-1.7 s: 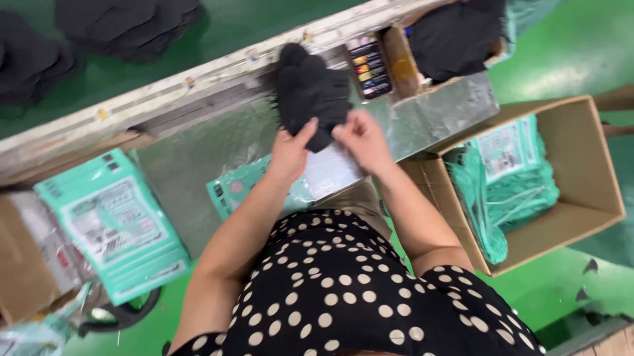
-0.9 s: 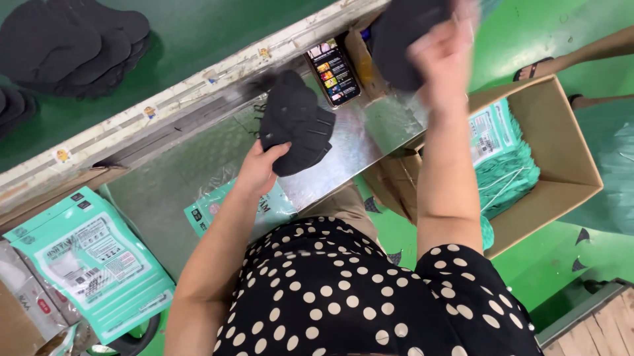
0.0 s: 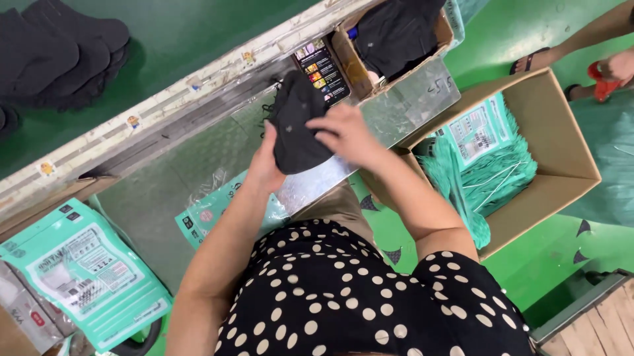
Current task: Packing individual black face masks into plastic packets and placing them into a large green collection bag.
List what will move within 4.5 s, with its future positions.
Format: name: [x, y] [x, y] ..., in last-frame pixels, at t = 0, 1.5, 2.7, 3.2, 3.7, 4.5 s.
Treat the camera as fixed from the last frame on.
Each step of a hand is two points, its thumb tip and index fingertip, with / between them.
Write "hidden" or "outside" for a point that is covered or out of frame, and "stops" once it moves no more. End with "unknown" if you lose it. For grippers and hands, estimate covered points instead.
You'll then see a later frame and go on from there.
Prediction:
stack of black masks: [299, 124] [321, 144] [295, 145] [330, 172] [291, 154] [266, 139]
black face mask: [398, 35] [391, 36] [401, 40] [334, 152] hidden hidden
black face mask: hidden hidden hidden [386, 38] [306, 133] hidden
black face mask: hidden hidden hidden hidden [394, 35] [405, 24]
left hand: [272, 122]/[298, 119] [293, 166]/[307, 145] [276, 161]/[265, 124] [297, 182]/[309, 166] [282, 166]/[276, 127] [253, 164]/[254, 143]
right hand: [319, 139]/[311, 124] [395, 30]/[434, 2] [422, 34]/[439, 11] [393, 44]/[425, 18] [341, 133]/[338, 121] [436, 16]/[448, 12]

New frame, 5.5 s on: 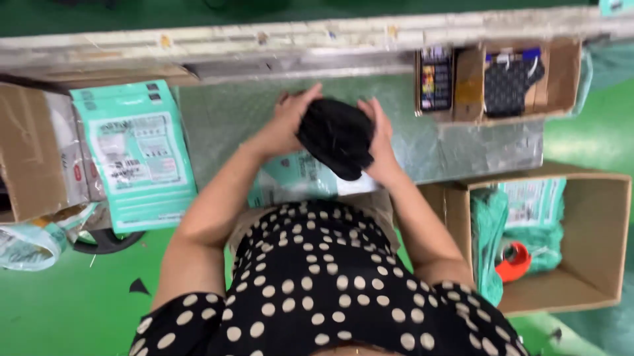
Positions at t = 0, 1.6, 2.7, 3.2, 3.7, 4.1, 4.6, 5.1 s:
stack of black masks: [336, 135] [534, 82] stops
stack of black masks: hidden outside [372, 119] [392, 93] [352, 102] [335, 105] [299, 130] [322, 119]
teal plastic mask packet: [134, 150] [134, 150] [134, 150] [159, 123] [172, 106] [244, 118] [254, 147] [252, 148]
teal plastic mask packet: hidden hidden hidden hidden [170, 92] [235, 91] stops
left hand: [321, 145]/[315, 89] [309, 141]/[310, 115] [241, 107]/[228, 86] [169, 93]/[161, 88] [239, 107]/[238, 98] [299, 135]/[302, 129] [288, 101]/[287, 91] [278, 104]/[275, 103]
right hand: [344, 148]/[372, 101] outside [383, 86]/[391, 56] [387, 96]/[420, 29] [376, 108]/[378, 96] [340, 114]/[342, 100] [311, 154]/[305, 142] [321, 140]/[318, 120]

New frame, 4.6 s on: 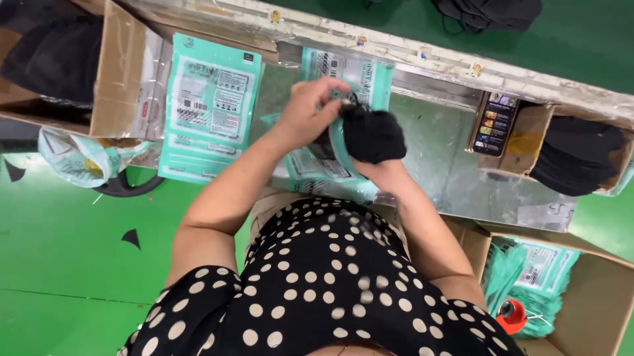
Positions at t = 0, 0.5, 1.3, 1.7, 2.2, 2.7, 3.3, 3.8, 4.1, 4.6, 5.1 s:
stack of black masks: [369, 134] [384, 131] [350, 147] [352, 172] [366, 163] [491, 95] outside hidden hidden hidden hidden
teal plastic mask packet: [319, 138] [329, 139] [347, 129] [356, 168] [368, 158] [499, 91] outside hidden hidden hidden hidden
teal plastic mask packet: [347, 79] [347, 79] [347, 79] [347, 79] [347, 79] [347, 79] [347, 79] [347, 79] [324, 86] [328, 105] [342, 100]
stack of black masks: [487, 13] [487, 13] [487, 13] [487, 13] [487, 13] [487, 13] [475, 147] [411, 129] [470, 133] [425, 150] [429, 127]
left hand: [343, 106]/[345, 97] [338, 106]/[335, 103] [353, 112]/[352, 101] [375, 145]/[372, 140] [380, 141]/[373, 136] [420, 61]/[422, 39] [414, 146]/[449, 112] [380, 141]/[389, 108] [348, 98]/[366, 84] [356, 100]/[365, 90] [369, 134]/[370, 130]
right hand: [348, 161]/[347, 148] [358, 151]/[362, 131] [356, 163]/[354, 151] [378, 146]/[380, 142] [377, 150]/[381, 132] [510, 135]/[502, 132] [442, 150]/[465, 127] [414, 151]/[426, 129] [490, 159]/[537, 121] [426, 158]/[457, 136] [413, 142]/[413, 142]

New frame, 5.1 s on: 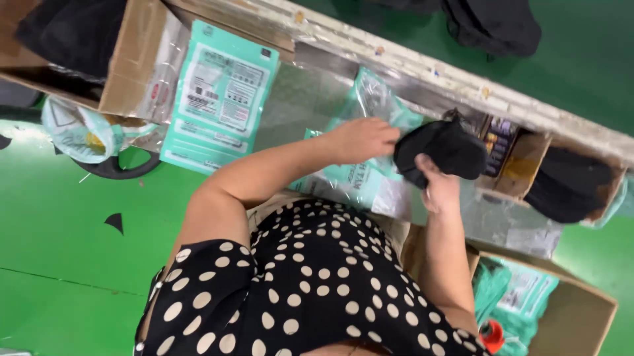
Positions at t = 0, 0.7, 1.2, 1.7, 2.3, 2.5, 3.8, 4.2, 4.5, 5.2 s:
teal plastic mask packet: [378, 114] [356, 169] [368, 185] [391, 180] [511, 125] outside hidden hidden hidden hidden
stack of black masks: [442, 151] [406, 176] [365, 193] [386, 184] [504, 131] outside hidden hidden hidden hidden
stack of black masks: hidden [489, 41] [489, 41] [489, 41] [489, 41] [471, 26] [416, 157] [416, 153] [416, 156] [409, 156]
teal plastic mask packet: [222, 92] [222, 92] [222, 92] [222, 92] [222, 92] [222, 92] [242, 111] [313, 98] [364, 131] [369, 140]
left hand: [383, 152]/[384, 148] [400, 149]/[393, 145] [414, 165]/[406, 159] [409, 166]/[407, 160] [449, 82]/[463, 60] [475, 79]/[494, 35] [270, 72]/[263, 59] [328, 115]/[330, 109] [373, 163]/[387, 159] [386, 126]/[381, 123]
right hand: [421, 165]/[420, 165] [383, 182]/[389, 169] [387, 189]/[387, 175] [405, 166]/[404, 161] [489, 171]/[483, 166] [492, 175]/[490, 161] [403, 177]/[410, 165] [396, 170]/[402, 154] [393, 160]/[397, 151] [377, 176]/[380, 158]

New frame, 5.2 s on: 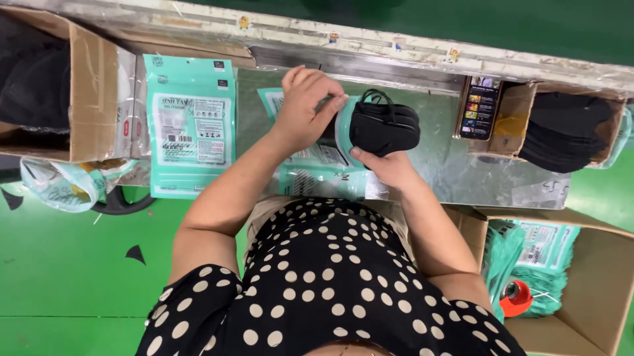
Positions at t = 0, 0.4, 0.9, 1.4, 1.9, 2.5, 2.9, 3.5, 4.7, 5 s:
stack of black masks: [380, 127] [381, 127] [361, 155] [334, 160] [355, 147] [355, 147] [477, 75] [606, 41] stops
teal plastic mask packet: [312, 124] [312, 124] [321, 129] [339, 153] [351, 137] [353, 144] [480, 68] [602, 29] stops
stack of black masks: hidden hidden outside outside outside outside outside [447, 150] [330, 92] [345, 104]
black face mask: hidden hidden hidden hidden hidden hidden hidden hidden [346, 152] [358, 113]
left hand: [344, 100]/[339, 98] [339, 98]/[333, 96] [361, 122]/[362, 121] [357, 127]/[354, 116] [366, 133]/[360, 121] [367, 126]/[358, 122] [390, 50]/[390, 10] [410, 124]/[453, 105] [327, 111]/[326, 83] [334, 117]/[334, 92]
right hand: [354, 154]/[355, 134] [366, 151]/[369, 132] [351, 161]/[349, 142] [372, 145]/[381, 126] [372, 131]/[371, 129] [382, 138]/[385, 135] [458, 121]/[455, 120] [439, 130]/[474, 112] [367, 164]/[365, 159] [380, 110]/[384, 111]

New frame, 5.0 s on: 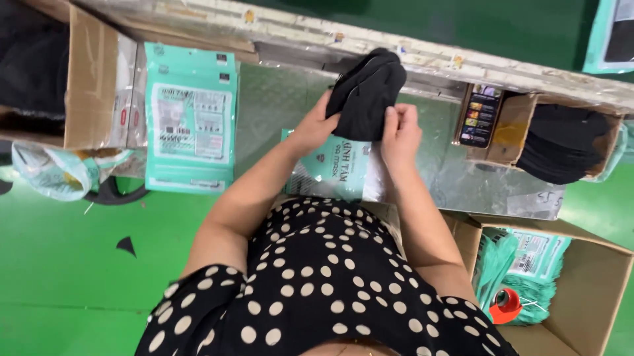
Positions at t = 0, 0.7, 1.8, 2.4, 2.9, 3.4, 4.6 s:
stack of black masks: [367, 95] [353, 135] [407, 111] [397, 137] [386, 170] [366, 144] outside
teal plastic mask packet: [189, 117] [189, 117] [359, 100] [393, 124] [390, 168] [368, 140] outside
stack of black masks: hidden hidden outside outside outside outside [442, 157]
left hand: [344, 113]/[344, 89] [316, 108]/[326, 84] [337, 134]/[349, 119] [347, 97]/[343, 99] [356, 125]/[351, 120] [363, 123]/[358, 118] [408, 137]/[439, 129]
right hand: [391, 109]/[394, 110] [362, 135]/[369, 103] [348, 137]/[348, 118] [339, 145]/[338, 136] [349, 133]/[350, 127] [360, 133]/[360, 128] [429, 140]/[471, 114]

